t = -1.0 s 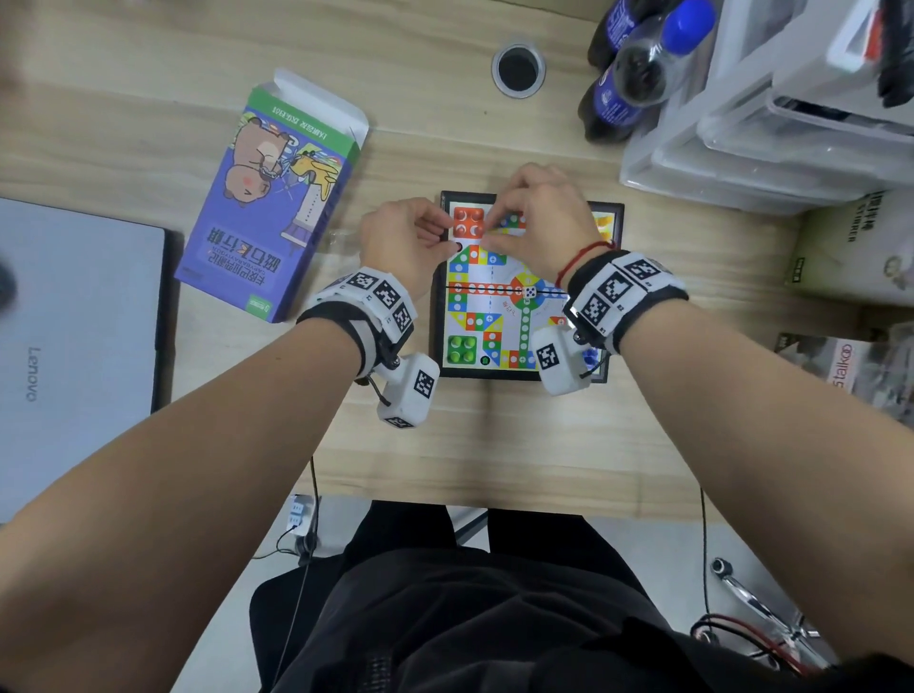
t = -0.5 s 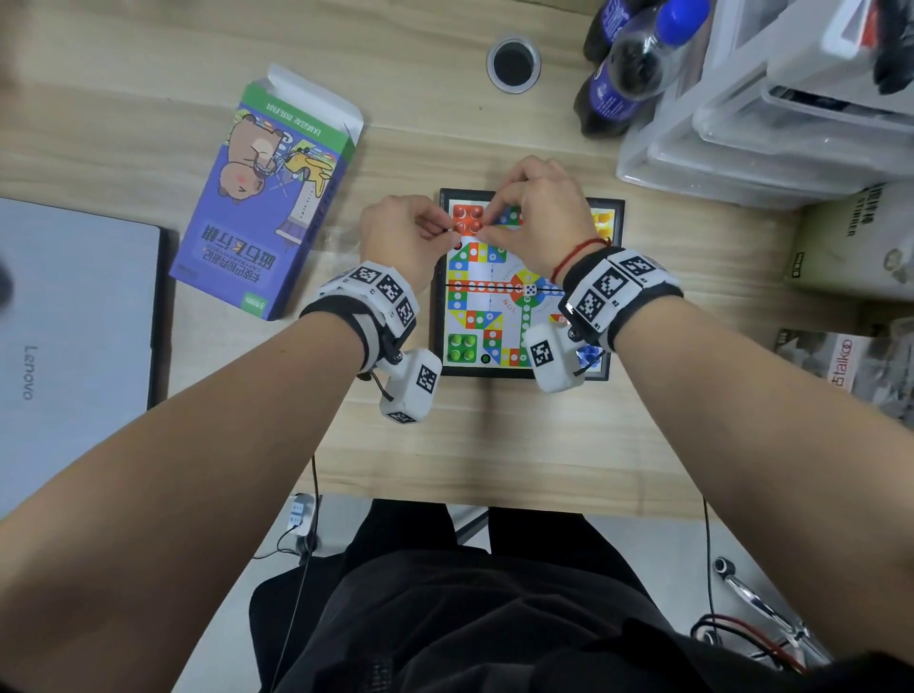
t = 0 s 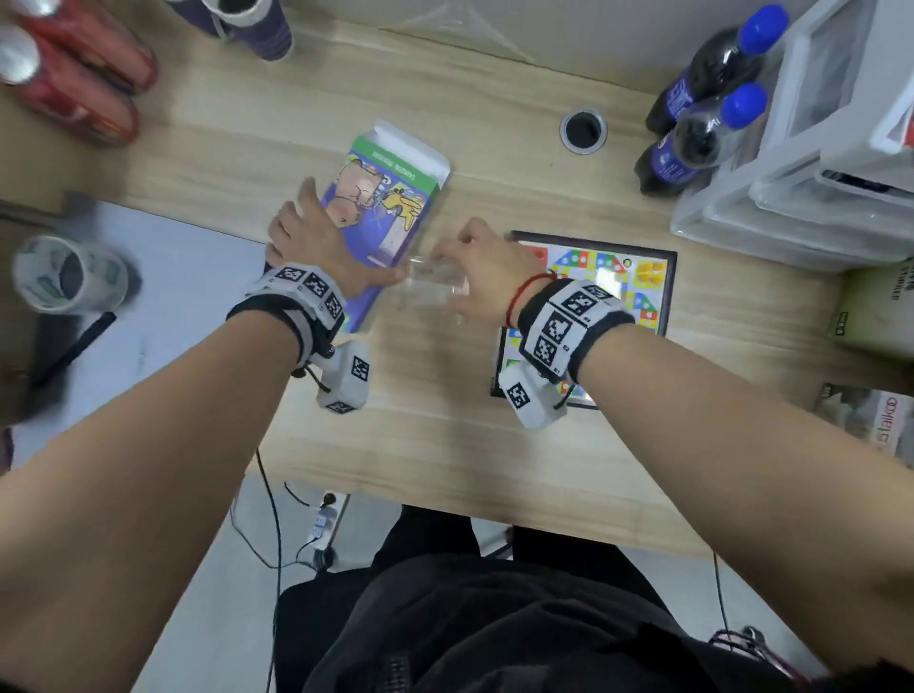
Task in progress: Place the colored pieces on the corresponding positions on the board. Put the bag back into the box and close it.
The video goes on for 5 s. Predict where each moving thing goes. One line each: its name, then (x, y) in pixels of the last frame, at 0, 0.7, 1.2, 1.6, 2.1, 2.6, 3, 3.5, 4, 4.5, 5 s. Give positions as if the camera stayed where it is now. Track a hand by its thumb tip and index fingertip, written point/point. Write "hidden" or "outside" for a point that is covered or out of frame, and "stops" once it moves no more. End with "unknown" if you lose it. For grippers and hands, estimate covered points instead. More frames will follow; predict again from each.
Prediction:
purple cartoon game box: (371, 221) (369, 265) (401, 270) (429, 255) (451, 259) (445, 374) (431, 343) (432, 331) (425, 314) (412, 268) (438, 255)
small clear plastic bag: (433, 283) (472, 182) hidden hidden hidden hidden hidden hidden hidden hidden hidden
left hand: (407, 269)/(307, 190) (372, 339)/(329, 235) (410, 353)/(370, 222) (440, 349)/(390, 193) (476, 349)/(379, 189) (510, 382)/(452, 244) (487, 366)/(413, 187) (480, 337)/(402, 163) (465, 305)/(411, 177) (444, 271)/(402, 179) (392, 189)/(365, 148)
right hand: (449, 300)/(441, 256) (480, 162)/(467, 124) (520, 231)/(498, 248) (504, 140)/(508, 141) (526, 170)/(562, 119) (485, 249)/(465, 219) (470, 276)/(445, 222) (442, 266)/(459, 202) (450, 280)/(432, 230) (442, 256)/(436, 229) (466, 234)/(478, 203)

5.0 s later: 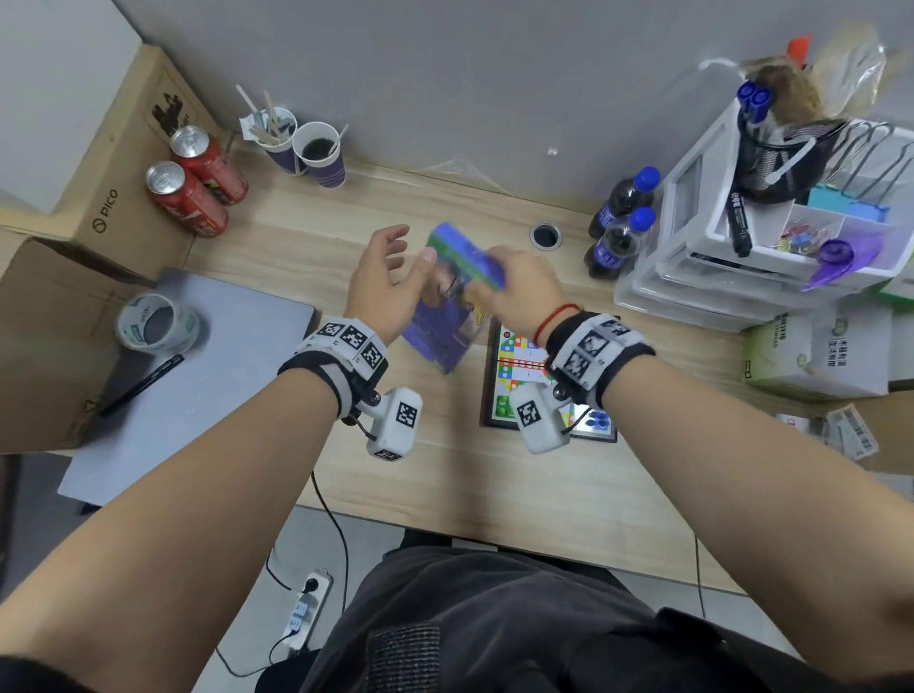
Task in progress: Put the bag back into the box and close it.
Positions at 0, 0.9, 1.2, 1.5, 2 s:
purple cartoon game box: (453, 297) (422, 312) (422, 334) (437, 334) (447, 266)
left hand: (427, 253)/(409, 232) (384, 336)/(389, 344) (409, 379)/(408, 390) (435, 373)/(372, 341) (433, 325)/(441, 269)
right hand: (472, 284)/(479, 267) (507, 303)/(511, 270) (502, 335)/(502, 319) (510, 337)/(503, 327) (530, 333)/(522, 326)

